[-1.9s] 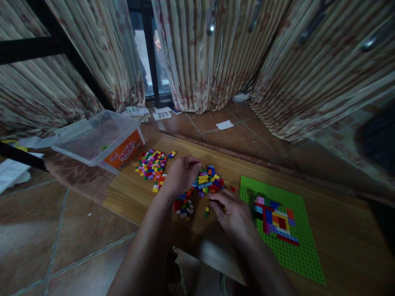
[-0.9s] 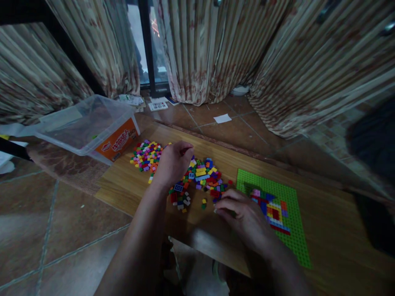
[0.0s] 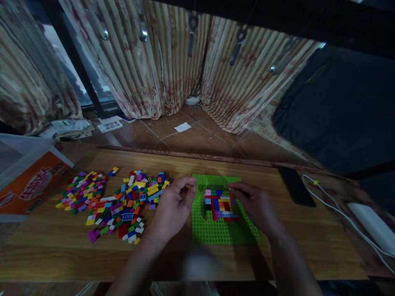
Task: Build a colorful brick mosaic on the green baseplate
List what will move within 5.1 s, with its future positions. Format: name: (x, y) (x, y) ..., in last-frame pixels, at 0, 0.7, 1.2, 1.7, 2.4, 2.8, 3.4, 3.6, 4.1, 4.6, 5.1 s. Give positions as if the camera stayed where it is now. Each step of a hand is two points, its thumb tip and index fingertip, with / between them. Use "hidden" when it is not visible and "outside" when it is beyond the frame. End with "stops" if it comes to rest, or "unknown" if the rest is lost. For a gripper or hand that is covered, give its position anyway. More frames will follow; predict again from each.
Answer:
small white brick: (229, 187) (222, 194) (222, 194) (224, 191) (221, 194) hidden hidden hidden hidden hidden hidden
left hand: (193, 188)/(197, 183) (208, 194)/(209, 185) (207, 197)/(208, 186) (207, 197)/(208, 187) (208, 198)/(209, 188) (202, 192)/(204, 184) (122, 165)/(124, 161) (118, 167)/(119, 163) (113, 168)/(114, 165) stops
right hand: (231, 190)/(225, 189) (225, 195)/(221, 183) (224, 195)/(222, 184) (224, 190)/(223, 184) (222, 191)/(219, 195) (233, 185)/(228, 184) (145, 239)/(137, 237) (139, 239)/(131, 240) (153, 228)/(144, 230) (142, 240)/(133, 244) (143, 236)/(142, 233)

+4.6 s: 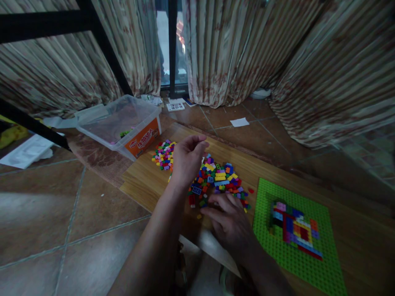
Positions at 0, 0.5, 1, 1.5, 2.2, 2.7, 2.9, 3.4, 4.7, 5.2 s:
small white brick: hidden (208, 209) (257, 188) (278, 191) (342, 209) (311, 213) (304, 209) (304, 211) (301, 210) hidden
small blue brick: hidden (205, 206) (255, 184) (273, 189) (275, 192) (253, 190) hidden hidden hidden hidden
left hand: (207, 143)/(208, 140) (208, 143)/(208, 140) (257, 184)/(255, 187) (283, 197)/(273, 194) (279, 192)/(273, 193) (253, 189)/(256, 191) (244, 191)/(251, 194) (279, 199)/(287, 193) (295, 208)/(301, 194) (291, 207)/(300, 200)
right hand: (209, 213)/(200, 212) (207, 210)/(207, 207) (256, 193)/(253, 186) (278, 194)/(275, 190) (342, 209)/(334, 207) (315, 215)/(305, 214) (311, 213)/(300, 212) (309, 212)/(299, 212) (309, 212)/(297, 210) (327, 213)/(320, 202)

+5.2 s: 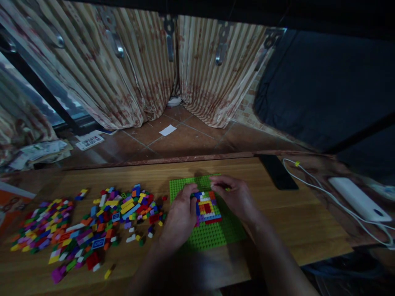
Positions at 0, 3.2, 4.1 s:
left hand: (193, 197)/(198, 187) (74, 194)/(78, 190) (86, 192)/(88, 189)

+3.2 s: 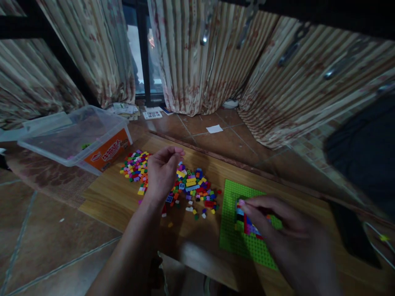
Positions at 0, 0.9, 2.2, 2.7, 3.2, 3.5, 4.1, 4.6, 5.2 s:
wide blue brick: (169, 198) (169, 198) (169, 198) (169, 198) hidden hidden hidden hidden (177, 211)
left hand: (182, 154)/(183, 152) (187, 157)/(187, 154) (136, 144)/(134, 140) (114, 143)/(112, 140) (102, 143)/(99, 140) (96, 142)/(93, 139) (94, 143)/(92, 141) (97, 143)/(94, 140) (101, 139)/(98, 140)

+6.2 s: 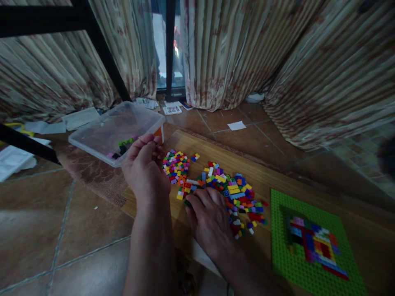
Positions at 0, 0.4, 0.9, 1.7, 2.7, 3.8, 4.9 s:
orange brick: (182, 181) (182, 181) (182, 181) (232, 194) outside (311, 227) (303, 225)
left hand: (156, 142)/(153, 138) (154, 142)/(151, 139) (156, 143)/(153, 139) (205, 141)/(206, 142) (328, 220)/(324, 213) (301, 213)/(305, 209) (300, 219)/(304, 215)
right hand: (190, 207)/(186, 201) (196, 197)/(190, 190) (193, 188)/(188, 187) (235, 201)/(231, 196) outside/(380, 233) (313, 232)/(308, 224) (313, 226)/(310, 215)

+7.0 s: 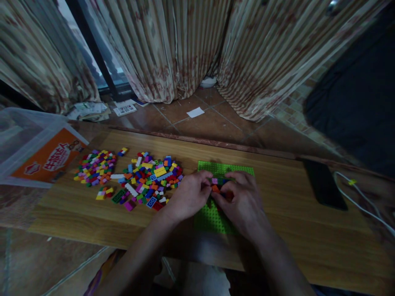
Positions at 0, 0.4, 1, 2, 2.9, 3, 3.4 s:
right hand: (214, 193)/(221, 196) (214, 193)/(220, 193) (215, 192)/(218, 190) (220, 187)/(219, 183) (216, 188)/(218, 183) stops

